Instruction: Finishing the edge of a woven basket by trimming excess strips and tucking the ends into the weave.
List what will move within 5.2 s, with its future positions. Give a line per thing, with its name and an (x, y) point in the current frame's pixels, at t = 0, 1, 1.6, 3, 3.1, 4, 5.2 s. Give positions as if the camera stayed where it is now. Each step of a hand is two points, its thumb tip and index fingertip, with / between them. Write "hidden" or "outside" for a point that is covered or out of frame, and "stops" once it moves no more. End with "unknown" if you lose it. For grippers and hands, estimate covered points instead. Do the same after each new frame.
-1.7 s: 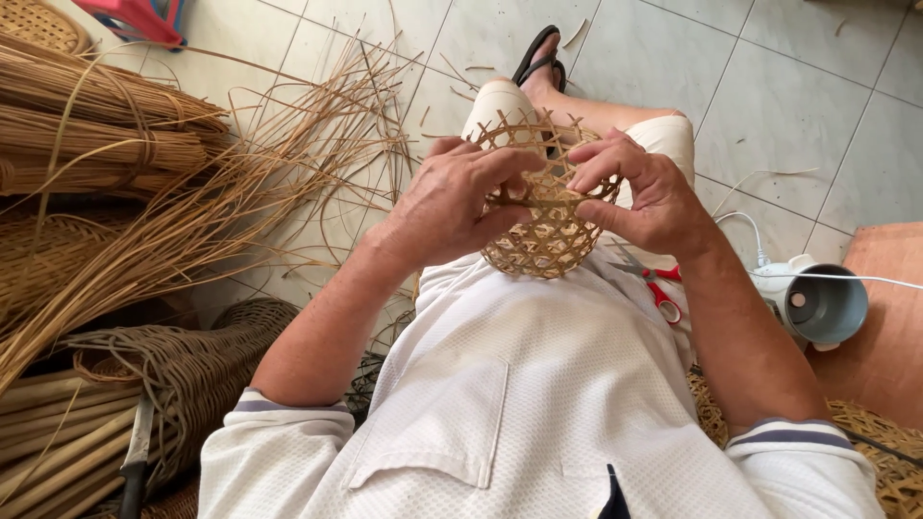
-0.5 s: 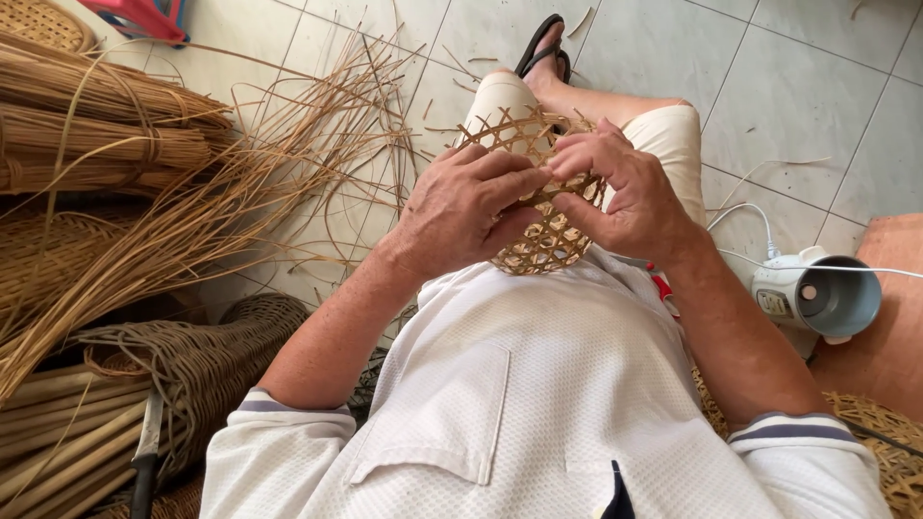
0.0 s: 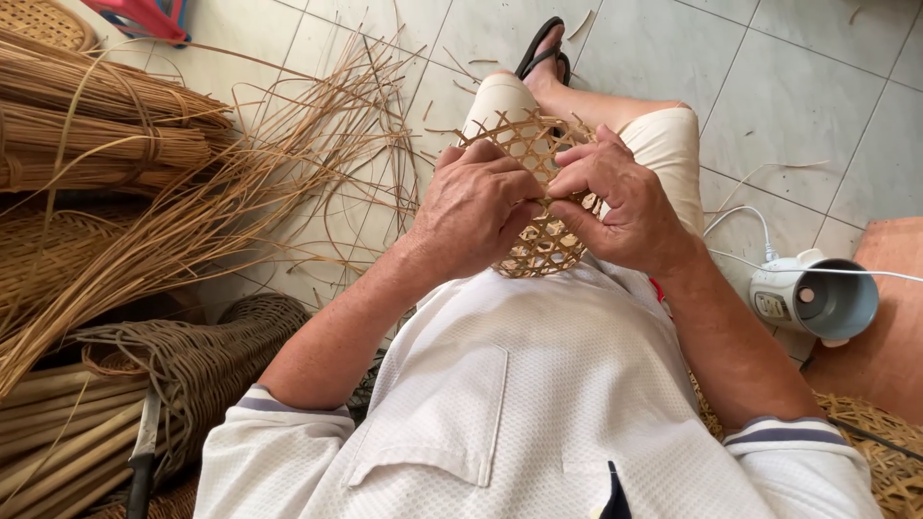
left hand: (537, 213)/(532, 213) (545, 220)/(540, 150) (544, 225)/(536, 163) (554, 212)/(546, 198) (555, 212)/(555, 182) (550, 210)/(583, 176) (554, 210)/(542, 205)
right hand: (545, 208)/(551, 196) (547, 221)/(549, 172) (545, 208)/(538, 192) (555, 212)/(564, 188) (555, 213)/(567, 184) (576, 195)/(574, 180) (565, 198)/(573, 194)

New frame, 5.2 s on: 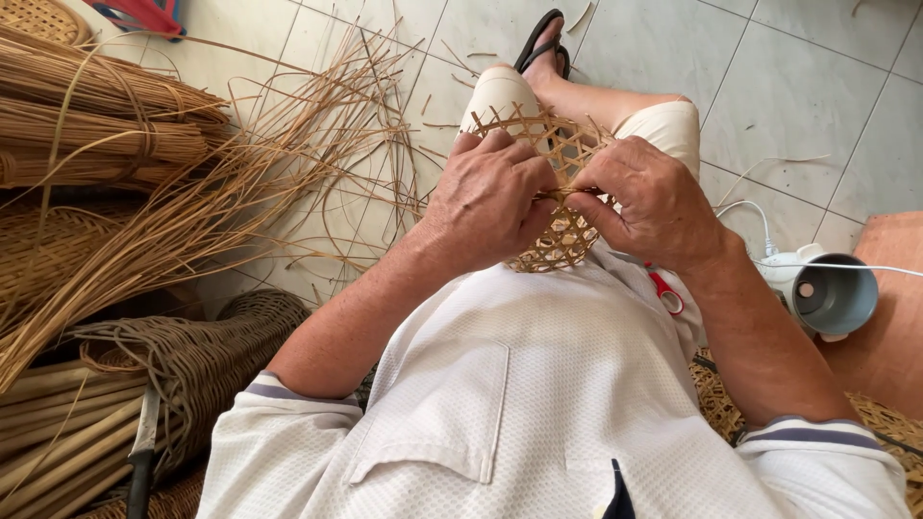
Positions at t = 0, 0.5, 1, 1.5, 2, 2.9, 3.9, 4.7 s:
small open-weave basket: (548, 195) (468, 339) (457, 410) (538, 254) (527, 182) (538, 180) (537, 179) (607, 225)
left hand: (552, 206)/(539, 201) (463, 347)/(449, 347) (451, 399)/(446, 412) (555, 257)/(558, 222) (537, 202)/(539, 124) (545, 201)/(536, 173) (528, 197)/(508, 171) (609, 246)/(601, 223)
right hand: (563, 194)/(571, 190) (467, 340)/(473, 330) (457, 397)/(454, 396) (578, 252)/(575, 217) (558, 194)/(549, 169) (557, 175)/(555, 168) (562, 172)/(566, 171) (622, 228)/(630, 225)

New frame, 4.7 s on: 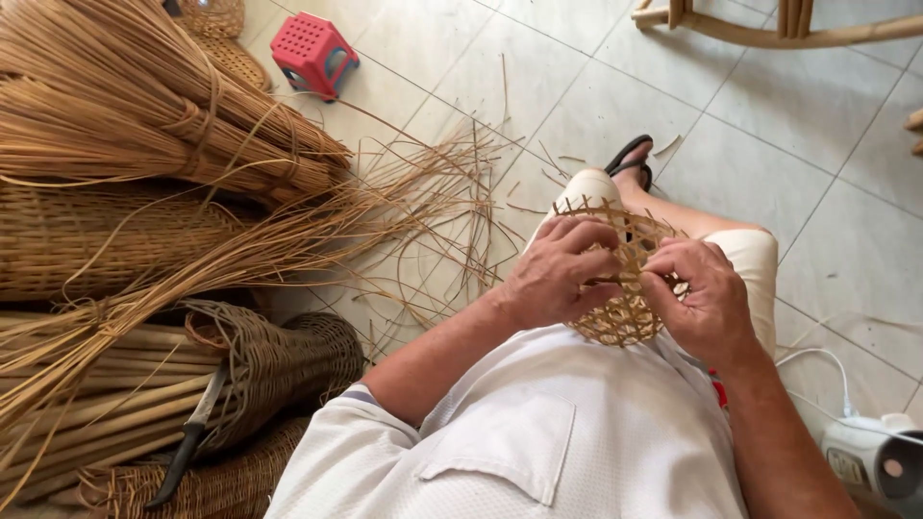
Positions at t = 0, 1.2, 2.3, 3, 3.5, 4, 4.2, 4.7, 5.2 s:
small open-weave basket: (623, 274) (553, 230) (558, 234) stops
left hand: (626, 294)/(618, 271) (564, 245)/(559, 241) (565, 249)/(561, 208) (559, 246)/(546, 239) (558, 243)/(547, 246) (551, 248)/(552, 190) (562, 246)/(559, 197) (561, 244)/(562, 215) (564, 249)/(562, 221)
right hand: (638, 276)/(645, 274) (566, 248)/(563, 232) (570, 234)/(570, 221) (560, 241)/(566, 234) (561, 246)/(564, 237) (602, 232)/(598, 221) (585, 251)/(587, 207) (566, 236)/(566, 221) (568, 244)/(566, 229)

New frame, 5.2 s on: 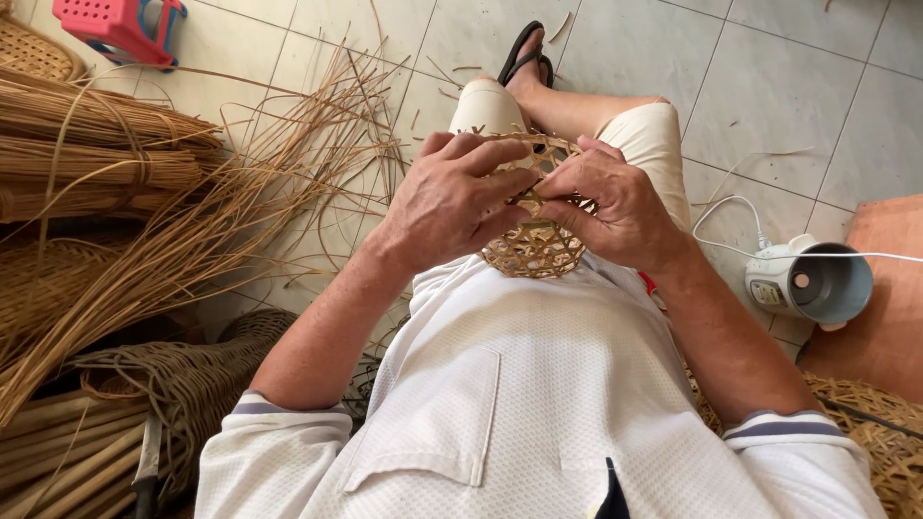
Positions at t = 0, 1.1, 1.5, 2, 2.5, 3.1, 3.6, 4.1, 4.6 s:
left hand: (535, 217)/(532, 188) (526, 226)/(514, 220) (536, 232)/(536, 155) (504, 187)/(531, 156) (494, 194)/(525, 154) (495, 206)/(513, 185) (514, 221)/(521, 202) (513, 234)/(512, 224) (517, 222)/(518, 228)
right hand: (540, 212)/(538, 195) (533, 227)/(533, 211) (554, 214)/(556, 175) (534, 207)/(532, 190) (513, 206)/(528, 201) (507, 218)/(525, 212) (529, 223)/(533, 203) (523, 236)/(526, 217) (525, 237)/(529, 220)

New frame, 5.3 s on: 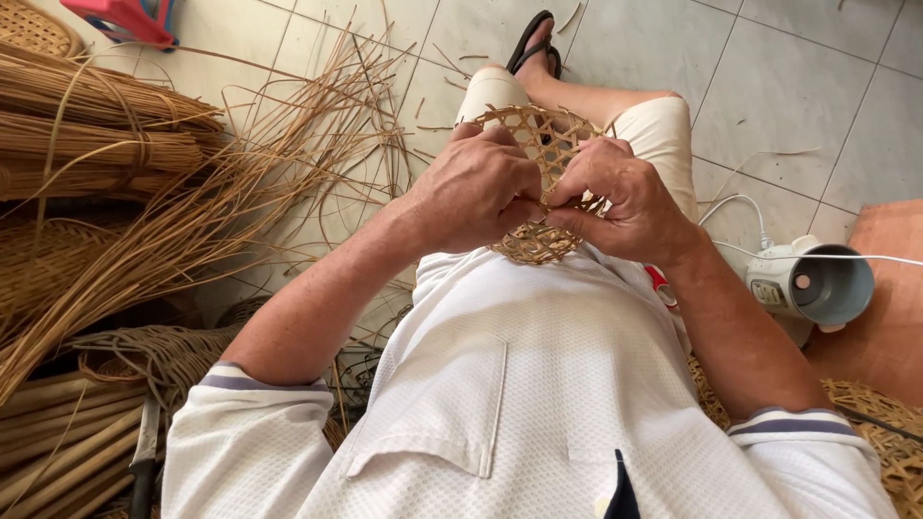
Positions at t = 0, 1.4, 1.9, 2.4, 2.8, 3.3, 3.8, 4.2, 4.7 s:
left hand: (533, 206)/(522, 213) (526, 204)/(547, 158) (547, 203)/(554, 172) (538, 206)/(537, 190) (534, 206)/(529, 205) (536, 204)/(531, 203) (538, 193)/(548, 128) (534, 205)/(543, 164) (544, 200)/(549, 163)
right hand: (542, 218)/(549, 204) (535, 200)/(542, 188) (559, 201)/(567, 174) (552, 204)/(561, 195) (549, 209)/(559, 207) (555, 213)/(563, 202) (583, 197)/(580, 164) (557, 204)/(559, 170) (556, 197)/(558, 190)

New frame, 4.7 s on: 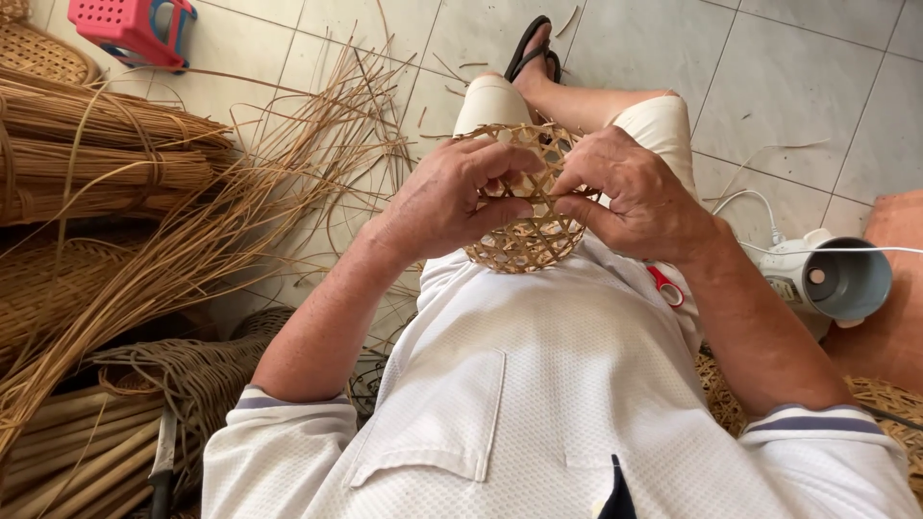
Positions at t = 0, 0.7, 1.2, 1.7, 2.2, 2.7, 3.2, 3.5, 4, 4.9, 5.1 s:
left hand: (536, 206)/(540, 169) (535, 214)/(538, 192) (524, 214)/(518, 220) (533, 218)/(543, 155) (520, 214)/(516, 153) (522, 217)/(531, 182) (521, 215)/(529, 194) (517, 219)/(517, 213) (521, 215)/(513, 223) (521, 220)/(522, 170) (526, 218)/(533, 183)
right hand: (550, 202)/(551, 195) (543, 208)/(556, 195) (540, 218)/(552, 212) (551, 208)/(554, 176) (540, 206)/(539, 179) (535, 210)/(534, 193) (529, 210)/(534, 193) (526, 220)/(530, 204) (527, 229)/(528, 207) (538, 205)/(536, 186) (536, 202)/(537, 192)

